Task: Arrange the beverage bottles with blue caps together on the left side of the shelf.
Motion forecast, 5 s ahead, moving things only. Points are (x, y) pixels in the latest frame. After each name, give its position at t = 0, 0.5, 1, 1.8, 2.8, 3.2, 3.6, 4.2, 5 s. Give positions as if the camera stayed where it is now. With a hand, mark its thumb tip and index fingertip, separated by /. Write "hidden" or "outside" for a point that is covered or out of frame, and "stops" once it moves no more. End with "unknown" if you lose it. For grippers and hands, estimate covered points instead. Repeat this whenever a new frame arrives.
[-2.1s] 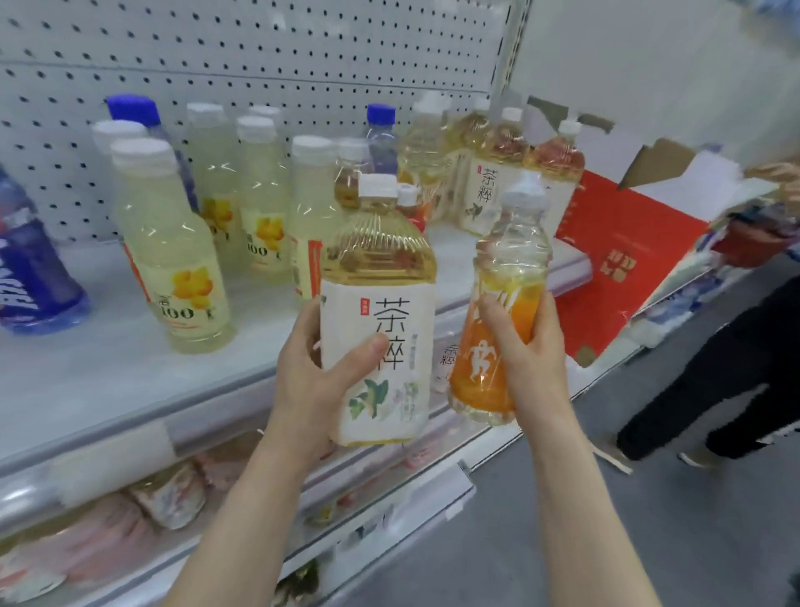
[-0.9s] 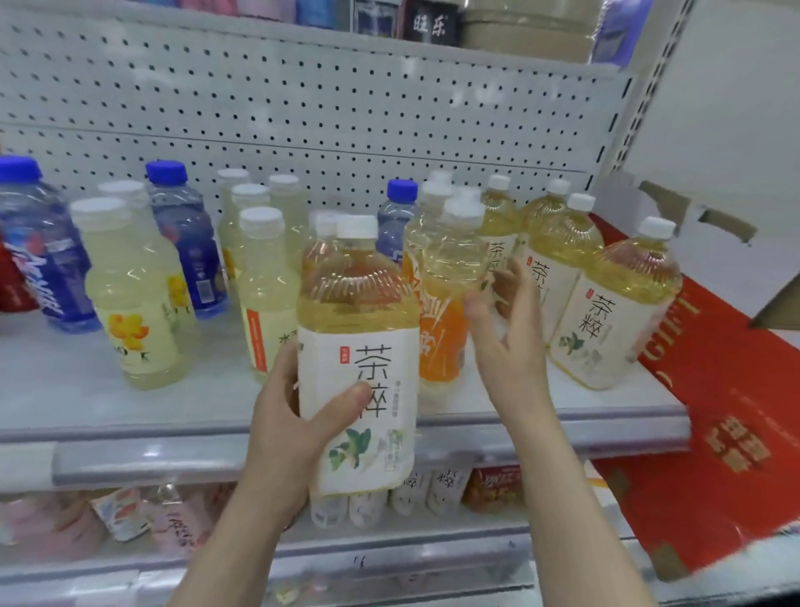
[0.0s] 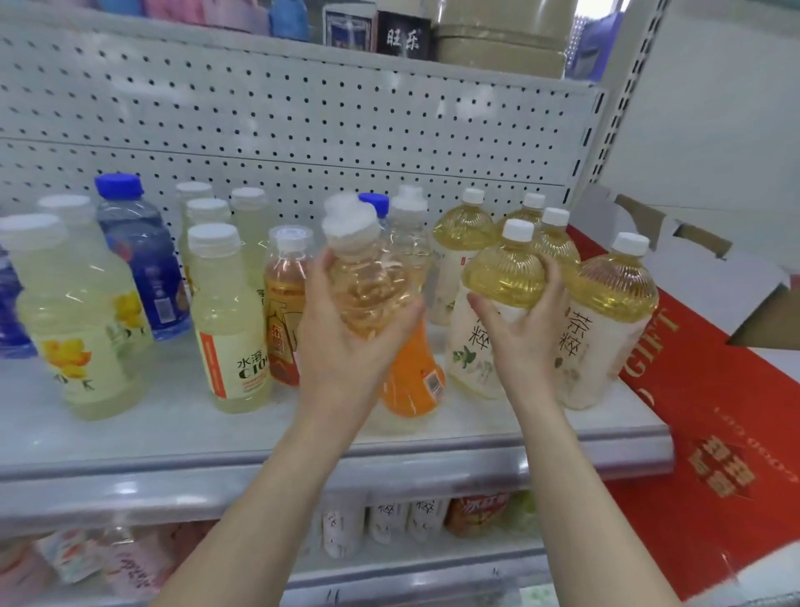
large tea bottle with white label: (498, 319) (489, 297) stops
orange sports drink bottle: (388, 319) (239, 371) (188, 507) hidden hidden hidden hidden hidden outside
orange sports drink bottle: (409, 244) (401, 273) (415, 344) outside hidden hidden outside outside outside
left hand: (424, 302)/(355, 242) (240, 334)/(174, 288) (168, 430)/(140, 396) unknown
right hand: (470, 292)/(539, 253) (380, 275)/(426, 240) (388, 318)/(419, 278) unknown

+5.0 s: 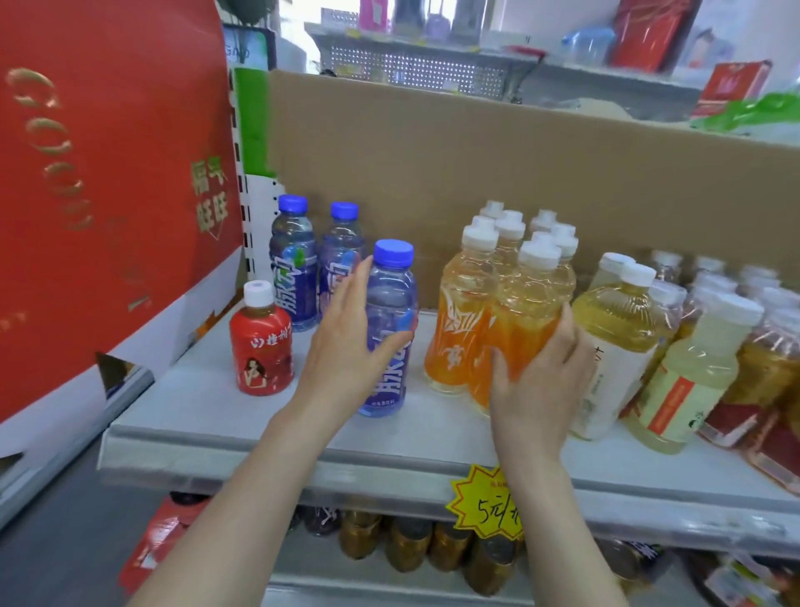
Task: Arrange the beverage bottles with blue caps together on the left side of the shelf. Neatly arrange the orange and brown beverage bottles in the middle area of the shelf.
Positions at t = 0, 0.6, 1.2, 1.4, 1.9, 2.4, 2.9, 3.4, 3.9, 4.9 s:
blue drink bottle with blue cap: (388, 328) (326, 296) (306, 286) (306, 286) (306, 286) (306, 286) hidden hidden hidden hidden
small red juice bottle: (261, 342) (261, 346) (333, 377) (406, 379) (514, 397) (637, 497) outside outside outside outside
large tea bottle with white label: (611, 350) (611, 350) (611, 350) (611, 350) (592, 343) (741, 449) outside outside outside outside
left hand: (408, 327)/(371, 256) (288, 369)/(246, 311) (363, 398)/(319, 328) (436, 405)/(393, 331) (537, 409)/(496, 349) (697, 525)/(584, 426) outside outside outside outside
right hand: (495, 347)/(568, 310) (304, 286)/(340, 259) (520, 337)/(535, 309) (605, 367)/(678, 348) (559, 377)/(622, 356) (781, 497)/outside outside outside outside outside

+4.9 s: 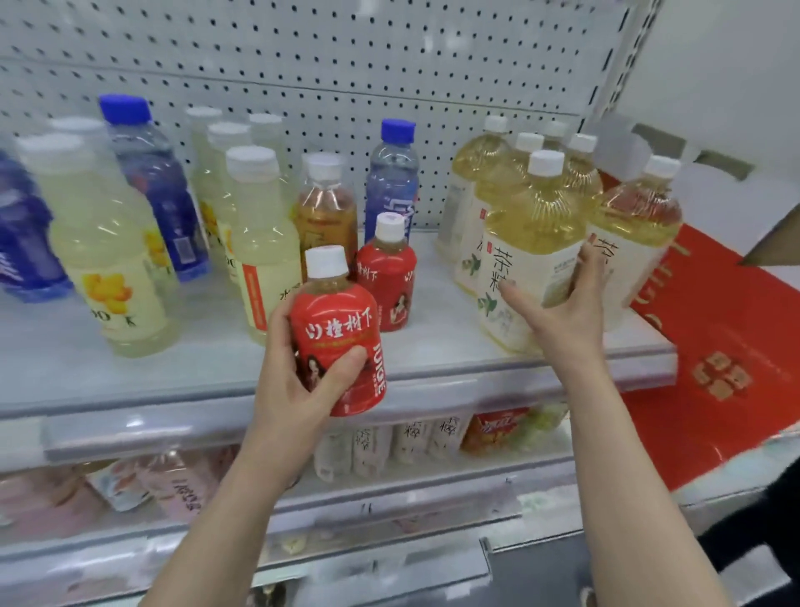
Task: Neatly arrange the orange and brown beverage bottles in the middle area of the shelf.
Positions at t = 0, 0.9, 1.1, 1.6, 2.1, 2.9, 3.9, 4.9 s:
small red juice bottle: (336, 338) (225, 352) (181, 360) outside outside outside outside outside
large tea bottle with white label: (531, 257) (527, 233) (527, 233) (527, 233) (527, 233) (527, 233) (527, 233) hidden
small red juice bottle: (386, 275) (386, 275) (385, 274) (135, 320) outside outside stops
blue drink bottle with blue cap: (19, 232) (19, 232) (19, 232) (19, 232) (19, 232) (19, 232) outside outside
blue drink bottle with blue cap: (156, 188) (156, 188) (156, 188) (156, 188) (156, 188) (156, 188) (156, 188) (122, 198)
left hand: (361, 357)/(318, 285) (257, 357)/(191, 302) (204, 372)/(141, 310) outside outside outside outside outside
right hand: (500, 285)/(558, 244) (399, 265)/(436, 232) (355, 278)/(395, 230) (49, 312)/(157, 245) outside outside (113, 241)/(185, 198) (36, 114)/(51, 113)

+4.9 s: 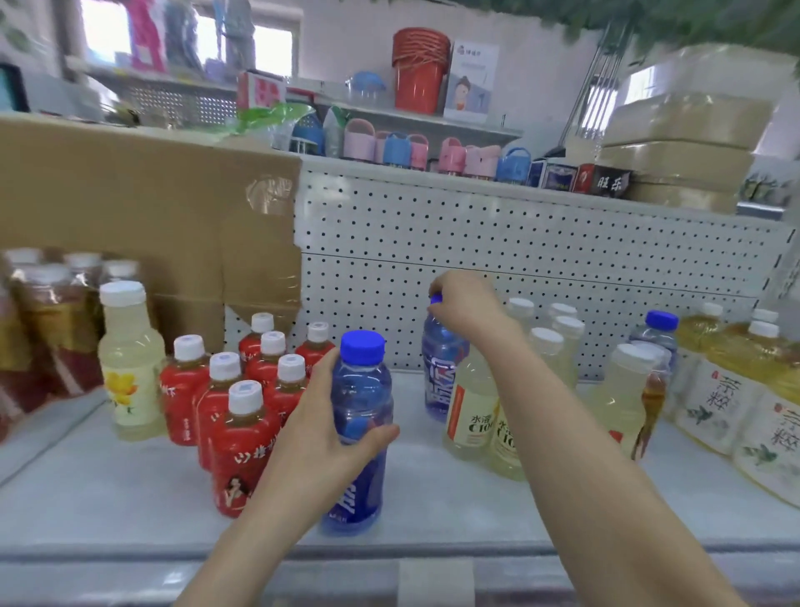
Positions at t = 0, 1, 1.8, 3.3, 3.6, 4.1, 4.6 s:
blue drink bottle with blue cap: (358, 432) (233, 514) hidden outside outside outside outside
blue drink bottle with blue cap: (442, 357) (422, 420) outside outside outside outside outside
left hand: (396, 427)/(350, 342) (251, 476)/(194, 447) unknown
right hand: (446, 309)/(440, 305) (410, 407)/(422, 375) unknown

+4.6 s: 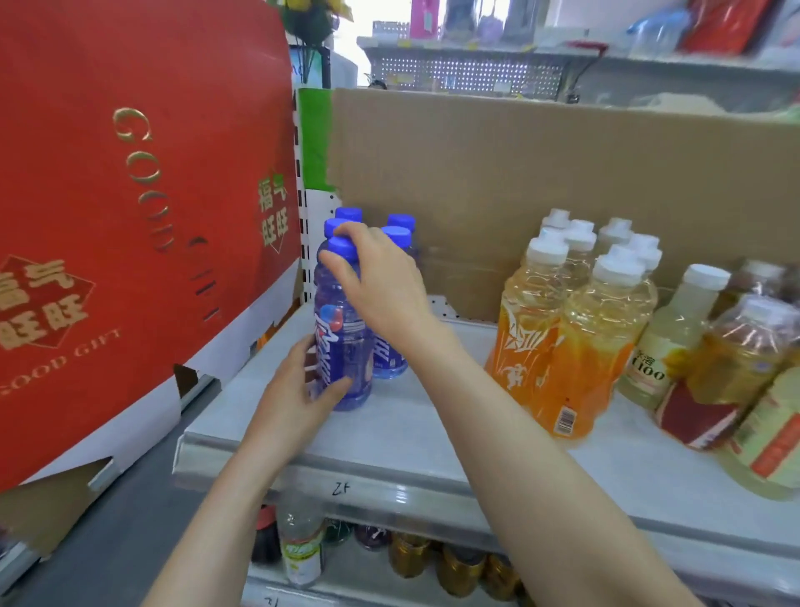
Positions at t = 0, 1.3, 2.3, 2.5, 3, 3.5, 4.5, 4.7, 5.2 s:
blue drink bottle with blue cap: (341, 325) (453, 356) hidden hidden hidden hidden hidden hidden hidden
pale lemon drink bottle: (769, 432) outside outside outside outside outside outside outside outside
pale lemon drink bottle: (669, 340) (669, 340) (669, 340) (673, 339) (724, 371) outside outside outside outside
brown drink bottle with gold and red label: (722, 375) outside outside outside outside outside hidden hidden hidden
left hand: (360, 380)/(330, 334) (787, 362)/(744, 297) outside/(775, 290) (723, 321)/(657, 290) (794, 360)/(721, 315) outside outside outside outside
right hand: (324, 250)/(339, 235) outside outside outside outside outside outside outside outside

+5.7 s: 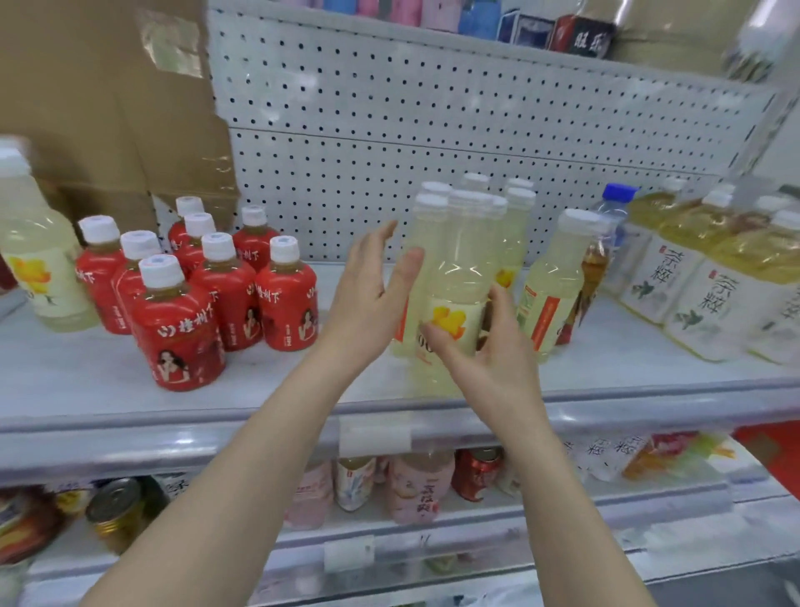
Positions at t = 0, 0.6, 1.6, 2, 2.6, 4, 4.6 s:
pale lemon drink bottle: (452, 298) (471, 288) (462, 286) stops
pale lemon drink bottle: (40, 244) (40, 244) (22, 249) outside (532, 320) (525, 296) (525, 296)
blue drink bottle with blue cap: (610, 219) (610, 219) (610, 219) (610, 219) (610, 219) (604, 250) (717, 295)
brown drink bottle with gold and red label: (590, 275) (590, 275) (590, 275) (590, 275) (590, 275) (590, 275) (638, 269)
left hand: (421, 251)/(397, 225) (412, 300)/(403, 244) (43, 234)/(13, 216) (13, 244)/outside (546, 326)/(479, 234) (626, 240)/(612, 200) (655, 282)/(626, 232)
right hand: (423, 326)/(459, 287) (440, 312)/(499, 266) (137, 263)/(144, 259) (100, 255)/(114, 204) (550, 272)/(549, 248) (590, 232)/(605, 216) (687, 288)/(705, 254)

